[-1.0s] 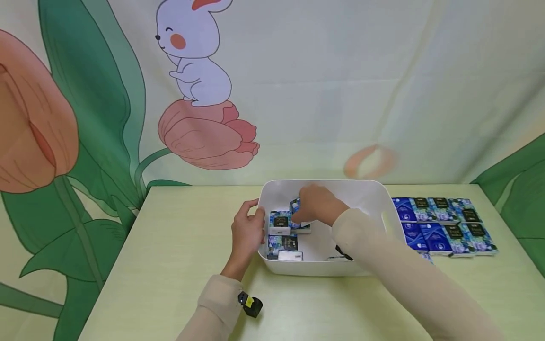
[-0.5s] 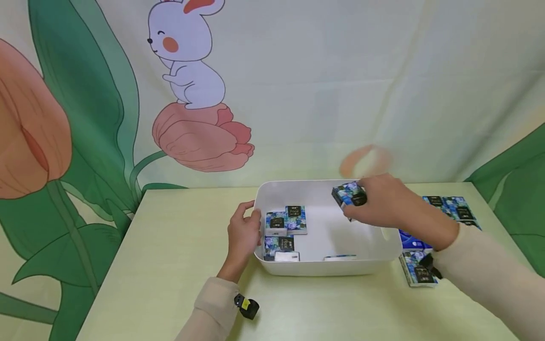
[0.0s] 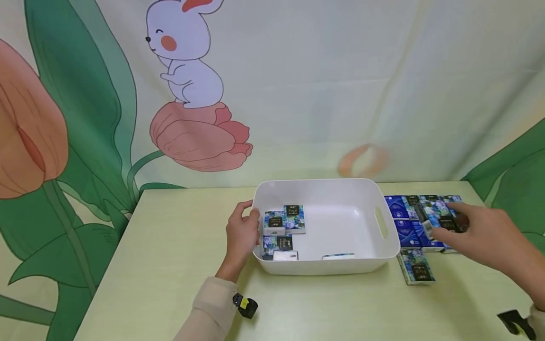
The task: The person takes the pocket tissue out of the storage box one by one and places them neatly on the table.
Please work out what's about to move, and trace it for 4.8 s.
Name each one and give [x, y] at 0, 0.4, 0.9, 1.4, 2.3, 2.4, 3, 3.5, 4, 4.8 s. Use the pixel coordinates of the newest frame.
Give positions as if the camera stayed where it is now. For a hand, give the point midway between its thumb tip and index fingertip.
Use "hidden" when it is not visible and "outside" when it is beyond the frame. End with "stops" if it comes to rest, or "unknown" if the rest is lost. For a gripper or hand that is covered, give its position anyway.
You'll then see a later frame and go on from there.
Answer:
blue floral tissue pack: [441, 217] [446, 259] [441, 265] stops
blue floral tissue pack: [285, 256] [285, 256] [285, 256] [285, 256] [285, 256] [286, 256] [302, 245] [396, 204] [468, 250] hidden
right hand: [415, 213] [427, 251] [419, 238] [353, 185] [275, 237] [273, 242] [300, 232] [378, 206] [446, 244] unknown

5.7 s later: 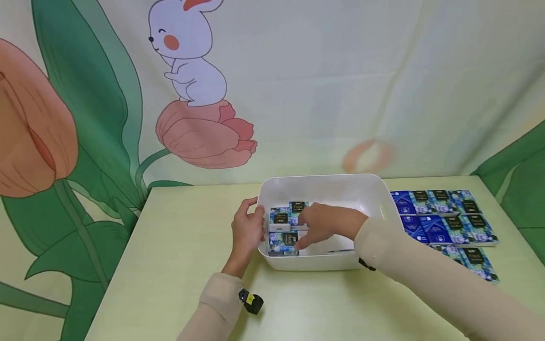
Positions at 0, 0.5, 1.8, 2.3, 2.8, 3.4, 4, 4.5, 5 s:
blue floral tissue pack: [283, 243] [283, 243] [469, 210] [511, 257] [499, 261] stops
blue floral tissue pack: [341, 251] [341, 251] [341, 251] [341, 251] [341, 251] [341, 251] [337, 253] [338, 252] [363, 236]
right hand: [289, 230] [286, 239] [454, 215] [492, 252] [469, 240] [350, 213] [326, 245] [330, 246] [348, 232]

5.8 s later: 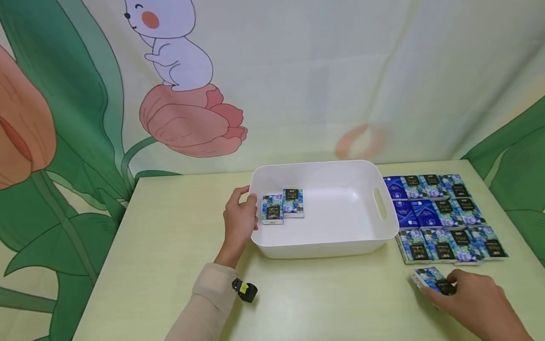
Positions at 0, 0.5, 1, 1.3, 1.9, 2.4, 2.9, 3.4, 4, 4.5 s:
blue floral tissue pack: [293, 203] [293, 203] [293, 203] [293, 203] [293, 203] [292, 208] [306, 189] [412, 217] [457, 282] [453, 284]
right hand: [411, 278] [403, 270] [378, 217] [326, 185] [282, 184] [278, 200] [298, 189] [391, 211] [433, 270] [408, 223]

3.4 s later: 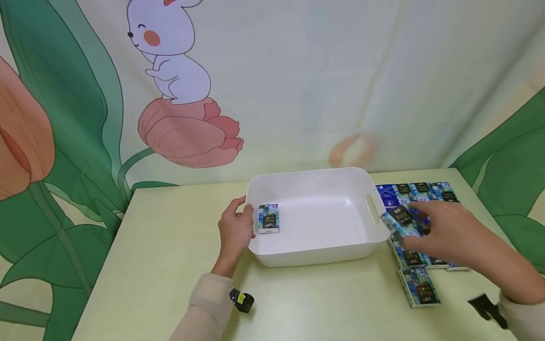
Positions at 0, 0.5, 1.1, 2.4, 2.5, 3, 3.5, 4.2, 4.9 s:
blue floral tissue pack: [404, 222] [450, 286] [445, 286] stops
blue floral tissue pack: [268, 218] [268, 218] [268, 218] [268, 218] [268, 218] [270, 218] [318, 199] [475, 269] [469, 280]
right hand: [384, 216] [428, 275] [400, 229] [266, 203] [263, 206] [263, 214] [307, 204] [444, 258] [434, 246]

